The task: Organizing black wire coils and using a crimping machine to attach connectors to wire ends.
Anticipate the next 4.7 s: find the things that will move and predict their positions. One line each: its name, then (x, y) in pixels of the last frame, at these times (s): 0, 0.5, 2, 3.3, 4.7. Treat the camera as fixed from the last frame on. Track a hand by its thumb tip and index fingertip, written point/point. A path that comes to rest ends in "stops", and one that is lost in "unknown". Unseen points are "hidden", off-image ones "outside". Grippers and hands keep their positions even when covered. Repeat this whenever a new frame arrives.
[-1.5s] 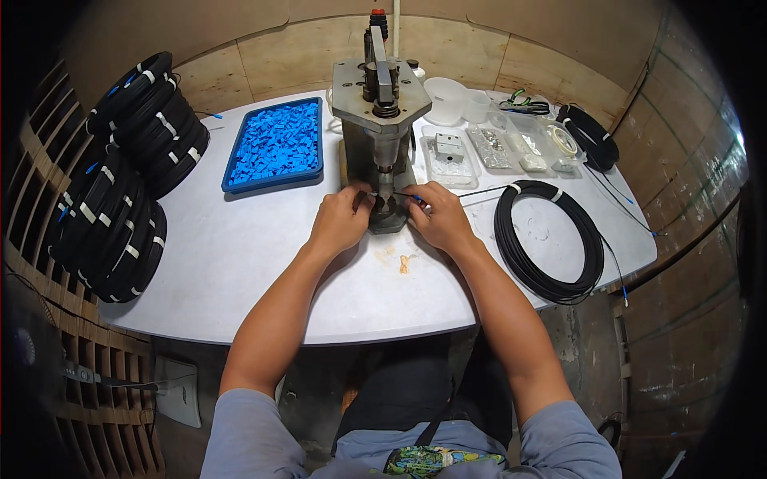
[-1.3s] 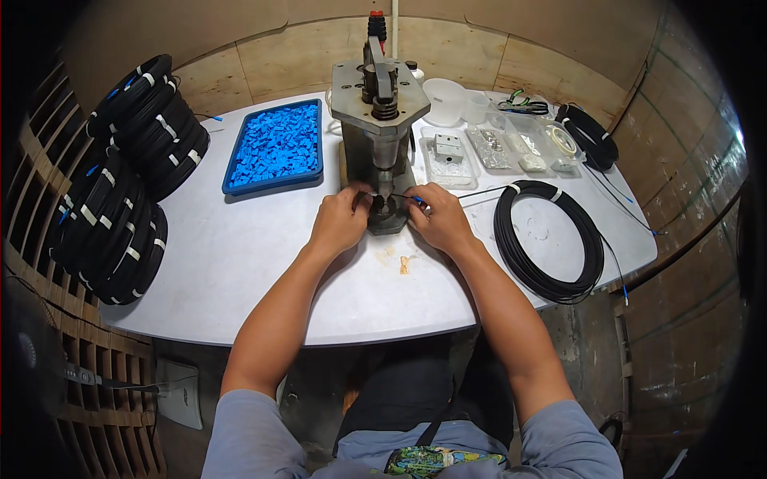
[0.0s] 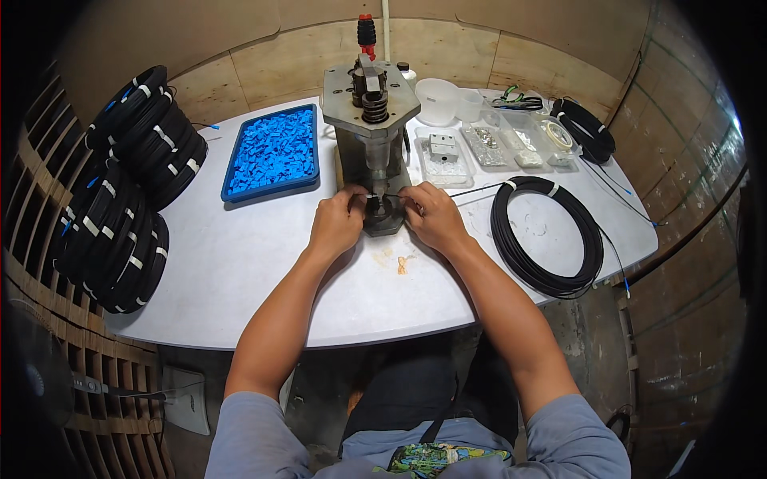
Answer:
black wire end with blue boot and white connector: (398, 196) (400, 202) (404, 212) stops
left hand: (357, 200)/(361, 194) (361, 205)/(364, 200) (372, 213)/(371, 211) (371, 217)/(367, 214) (374, 223)/(370, 217)
right hand: (408, 206)/(404, 196) (408, 208)/(406, 198) (409, 219)/(411, 212) stops

